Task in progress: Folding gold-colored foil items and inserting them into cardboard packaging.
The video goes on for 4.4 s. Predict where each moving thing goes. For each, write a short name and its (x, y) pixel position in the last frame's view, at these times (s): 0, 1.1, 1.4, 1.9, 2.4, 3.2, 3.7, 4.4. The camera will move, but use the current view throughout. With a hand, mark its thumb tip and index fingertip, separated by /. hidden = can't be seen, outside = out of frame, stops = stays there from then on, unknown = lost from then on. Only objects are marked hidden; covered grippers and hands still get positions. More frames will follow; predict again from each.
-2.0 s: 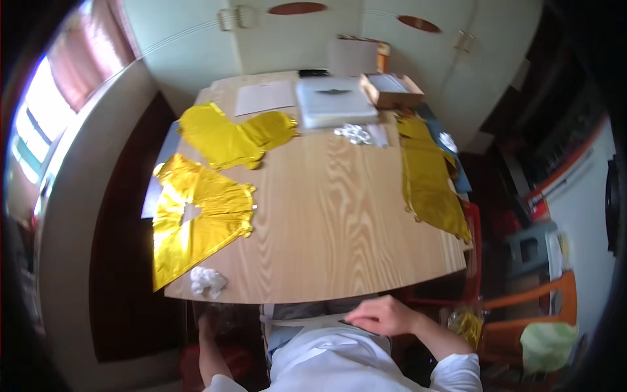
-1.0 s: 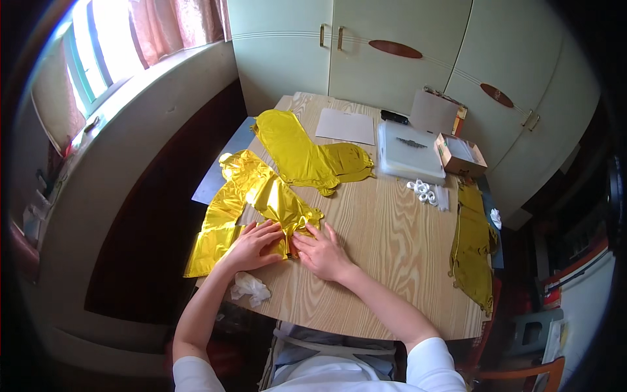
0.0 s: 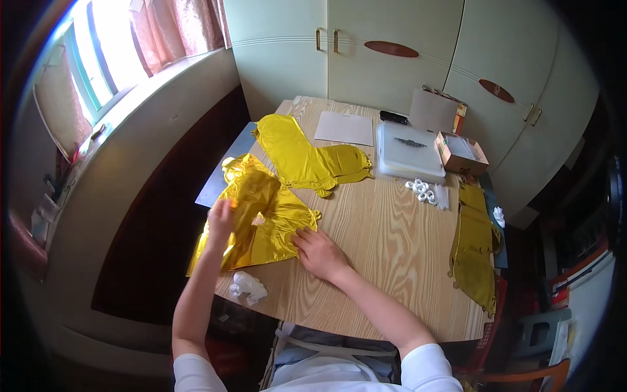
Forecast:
gold foil letter A balloon: (245, 211) (166, 221) (89, 223) (218, 196) (327, 272) (419, 252) (423, 249) (366, 287)
left hand: (228, 200)/(234, 208) (60, 194)/(64, 199) (41, 200)/(47, 197) (200, 253)/(202, 263) (250, 160)/(274, 180) (375, 260)/(376, 227) (363, 294)/(369, 257) (433, 266)/(436, 245)
right hand: (301, 251)/(293, 234) (303, 252)/(297, 236) (302, 250)/(296, 236) (298, 272)/(340, 201) (395, 253)/(389, 244) (427, 270)/(431, 269) (440, 271)/(448, 260) (471, 262)/(470, 259)

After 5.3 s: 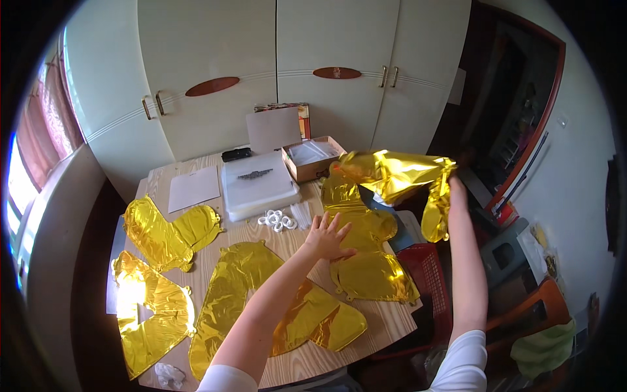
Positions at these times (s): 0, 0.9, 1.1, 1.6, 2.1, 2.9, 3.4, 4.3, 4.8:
gold foil letter balloon: (407, 176) (306, 325) (306, 328) (281, 302) (283, 305) (283, 306) (282, 305) (249, 278) (249, 278)
left hand: (355, 253)/(349, 222) (290, 301)/(276, 254) (286, 329)/(280, 285) (236, 261)/(225, 252) (259, 296)/(247, 264) (254, 308)/(244, 275) (252, 307)/(243, 275) (157, 266)/(157, 257) (156, 268)/(155, 264)
right hand: (450, 168)/(441, 167) (299, 365)/(294, 359) (290, 379)/(285, 373) (285, 362)/(286, 355) (328, 330)/(328, 308) (352, 321)/(346, 307) (355, 310)/(349, 303) (186, 270)/(184, 256) (173, 263)/(175, 260)

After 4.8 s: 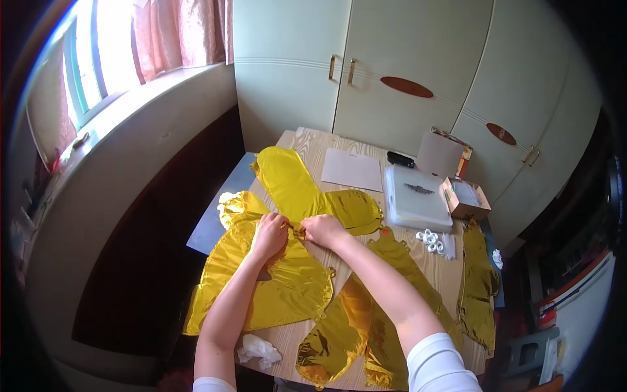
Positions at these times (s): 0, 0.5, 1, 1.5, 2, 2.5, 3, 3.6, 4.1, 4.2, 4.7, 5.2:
gold foil letter L balloon: (309, 201) (306, 200) (306, 201) (305, 200) (311, 189) (377, 180) (373, 295) (380, 311) (389, 328) (392, 328) (390, 323) (391, 321)
left hand: (287, 227)/(287, 222) (290, 229)/(291, 221) (287, 229)/(291, 223) (289, 228)/(291, 217) (295, 231)/(295, 223) (294, 228)/(288, 219) (347, 300)/(349, 299) (370, 323)/(377, 310) (374, 336)/(380, 312) (370, 344)/(374, 320) (365, 311)/(351, 289) (380, 324)/(386, 299)
right hand: (307, 230)/(309, 228) (312, 215)/(311, 212) (306, 227)/(308, 226) (312, 214)/(313, 212) (335, 177)/(335, 165) (379, 191)/(370, 185) (368, 346)/(364, 335) (420, 317)/(405, 288) (430, 338)/(427, 334) (429, 344)/(427, 340) stops

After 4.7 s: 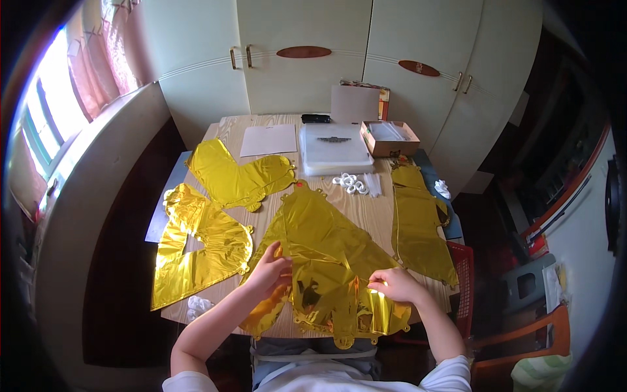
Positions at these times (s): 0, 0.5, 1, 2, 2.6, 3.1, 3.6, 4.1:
left hand: (289, 260)/(278, 243) (307, 270)/(308, 246) (317, 289)/(320, 257) (316, 290)/(321, 257) unknown
right hand: (369, 286)/(370, 282) (371, 289)/(371, 285) (370, 287)/(371, 283) (349, 242)/(358, 229) (355, 257)/(364, 258) (341, 264)/(342, 261) (354, 265)/(351, 254) (353, 261)/(347, 249)

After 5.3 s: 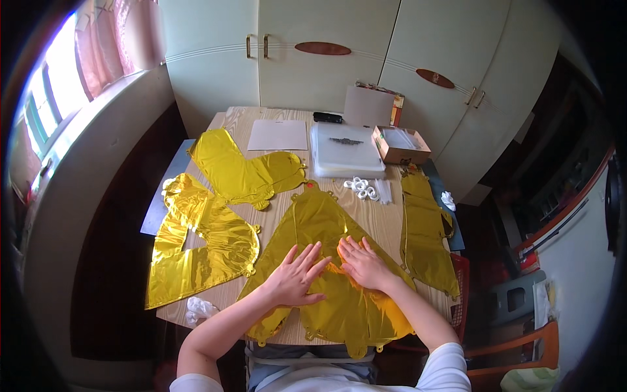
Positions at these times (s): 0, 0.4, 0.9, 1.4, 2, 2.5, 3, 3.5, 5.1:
gold foil letter L balloon: (335, 267) (335, 266) (336, 266) (341, 263) (334, 262) (332, 254) (330, 252) (329, 253) (330, 270)
right hand: (342, 266)/(339, 245) (349, 256)/(345, 237) (351, 275)/(347, 234) (355, 278)/(348, 231) (353, 270)/(342, 228) (326, 200)/(323, 192) (335, 204)/(339, 202) (331, 194)/(337, 189) (380, 320)/(383, 299)

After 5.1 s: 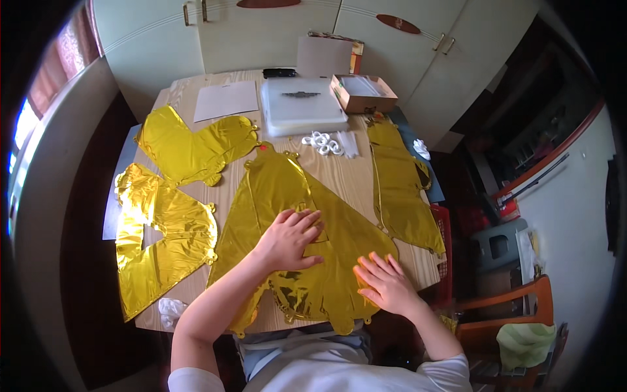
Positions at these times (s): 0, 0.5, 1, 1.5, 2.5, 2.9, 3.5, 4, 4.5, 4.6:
right hand: (363, 288)/(362, 265) (384, 296)/(396, 292) (316, 323)/(315, 316) (308, 329)/(305, 320) (336, 316)/(336, 259) (323, 338)/(313, 301) (325, 321)/(321, 313) (335, 293)/(335, 268) (343, 320)/(335, 275) (348, 329)/(339, 288)

